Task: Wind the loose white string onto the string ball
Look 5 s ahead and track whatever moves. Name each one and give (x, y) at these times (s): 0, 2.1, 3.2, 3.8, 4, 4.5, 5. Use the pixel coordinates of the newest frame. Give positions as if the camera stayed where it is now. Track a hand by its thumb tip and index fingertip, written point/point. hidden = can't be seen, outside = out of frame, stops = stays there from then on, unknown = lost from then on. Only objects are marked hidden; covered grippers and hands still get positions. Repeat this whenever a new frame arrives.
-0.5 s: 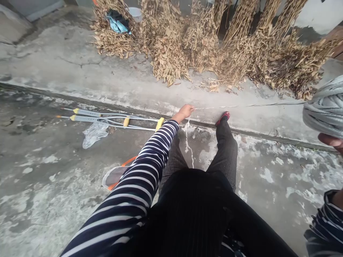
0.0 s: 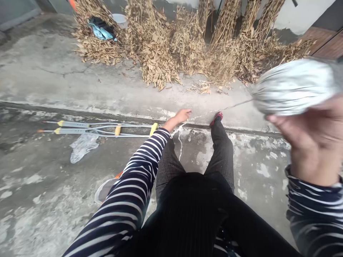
white string ball: hidden (325, 115) (248, 115) (221, 106) (217, 105) (222, 100) (225, 102)
loose white string: (182, 126) (197, 126) (192, 136) (196, 131) (189, 133) (194, 129) (201, 141)
left hand: (191, 116)/(194, 114) (193, 124)/(195, 120) (198, 130)/(195, 132) (200, 101)/(202, 104) (201, 94)/(203, 98) (198, 103)/(199, 111) (212, 129)/(206, 137)

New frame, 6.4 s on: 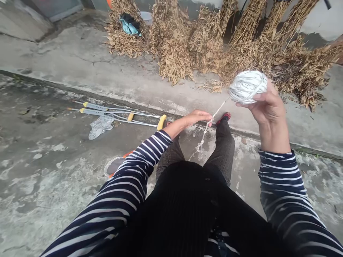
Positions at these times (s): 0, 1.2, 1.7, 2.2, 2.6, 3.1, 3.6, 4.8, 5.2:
white string ball: (248, 87) (269, 70) (326, 40) (299, 40) (276, 40) (240, 82) (245, 94) (239, 94) (215, 125)
loose white string: (206, 130) (204, 131) (192, 133) (188, 127) (215, 122) (209, 116) (208, 123) (199, 132) (197, 128)
left hand: (213, 118)/(213, 123) (208, 126)/(206, 130) (195, 134)/(192, 137) (192, 131)/(190, 131) (204, 114)/(205, 111) (232, 93)/(229, 93) (220, 107)/(221, 109) (207, 127)/(202, 133) (206, 109)/(206, 112)
right hand: (249, 99)/(251, 76) (262, 84)/(275, 59) (322, 57)/outside unknown

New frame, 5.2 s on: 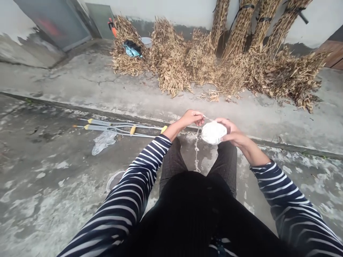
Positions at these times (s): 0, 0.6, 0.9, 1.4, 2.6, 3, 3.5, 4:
white string ball: (214, 133) (224, 102) (221, 123) (227, 132) (232, 94) (229, 112) (226, 131) (217, 142)
loose white string: (197, 137) (203, 129) (197, 136) (199, 135) (204, 140) (209, 136) (203, 131) (197, 133)
left hand: (204, 118)/(204, 121) (212, 121)/(211, 124) (208, 123)/(206, 126) (215, 121)/(211, 125) (205, 123)/(206, 119) (222, 110)/(222, 106) (218, 106)/(216, 111) (205, 116)/(204, 118)
right hand: (213, 134)/(209, 121) (220, 111)/(223, 95) (223, 127)/(215, 118) (235, 132)/(219, 123) (236, 98)/(231, 80) (237, 114)/(224, 103) (236, 132)/(224, 117) (224, 140)/(213, 132)

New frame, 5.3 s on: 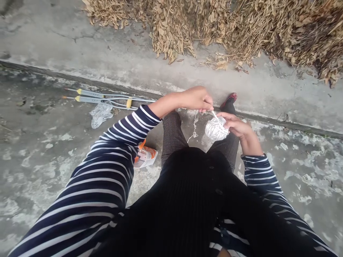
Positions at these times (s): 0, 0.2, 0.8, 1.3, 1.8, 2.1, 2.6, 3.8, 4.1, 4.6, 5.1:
white string ball: (217, 128) (218, 127) (223, 124) (224, 128) (229, 120) (230, 117) (238, 81) (262, 35) (280, 5) (244, 59) (224, 90)
loose white string: (196, 120) (193, 122) (191, 123) (192, 124) (201, 129) (203, 123) (207, 115) (212, 111) (206, 108) (210, 98) (200, 105)
left hand: (209, 108)/(207, 108) (206, 107)/(203, 108) (203, 114)/(198, 114) (208, 117)/(200, 117) (222, 113)/(220, 114) (220, 111)/(218, 116) (222, 96)/(222, 100) (224, 91)/(219, 100) (220, 91)/(214, 98) (222, 81)/(218, 87) (212, 86)/(210, 92)
right hand: (222, 127)/(214, 118) (222, 125)/(214, 118) (225, 124)/(218, 118) (232, 126)/(217, 111) (235, 115)/(221, 107) (239, 113)/(228, 102) (247, 78)/(245, 67) (274, 31)/(267, 22) outside unknown

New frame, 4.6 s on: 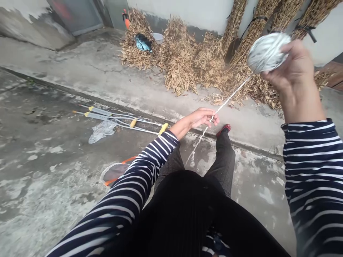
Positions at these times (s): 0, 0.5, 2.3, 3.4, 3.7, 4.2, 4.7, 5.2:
white string ball: (233, 102) (219, 121) hidden (248, 105) (227, 119) (228, 127) (242, 114) (226, 127)
loose white string: (208, 126) (200, 131) (195, 140) (207, 141) (210, 143) (196, 128) (203, 149) (204, 148)
left hand: (218, 115)/(214, 118) (210, 117)/(208, 121) (200, 141)/(198, 142) (203, 123)/(203, 121) (224, 122)/(227, 114) (208, 115)/(206, 120) (201, 144)/(203, 141) (223, 133)/(221, 131)

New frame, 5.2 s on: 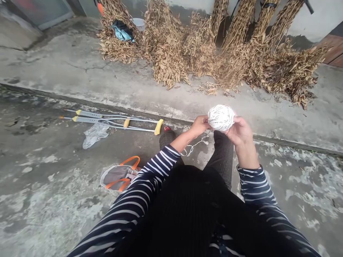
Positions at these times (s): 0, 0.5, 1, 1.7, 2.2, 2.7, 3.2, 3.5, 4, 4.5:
white string ball: (221, 118) (230, 118) (225, 115) (213, 130) (218, 134) (214, 129) (212, 138) (214, 133) (214, 140) (224, 114)
loose white string: (201, 141) (190, 131) (201, 144) (197, 133) (183, 124) (179, 121) (178, 130) (194, 143) (190, 136) (200, 140)
left hand: (218, 124)/(217, 122) (193, 117)/(195, 120) (203, 131)/(203, 120) (208, 107)/(208, 110) (195, 100)/(196, 99) (186, 94)/(182, 90) (192, 120)/(190, 116) (202, 130)/(207, 128) (205, 124)/(197, 128) (208, 127)/(206, 134)
right hand: (229, 119)/(223, 106) (231, 120)/(235, 113) (232, 117)/(227, 106) (221, 133)/(215, 110) (220, 135)/(211, 124) (217, 130)/(210, 120) (219, 138)/(207, 123) (222, 133)/(209, 119) (224, 137)/(207, 120) (232, 118)/(228, 105)

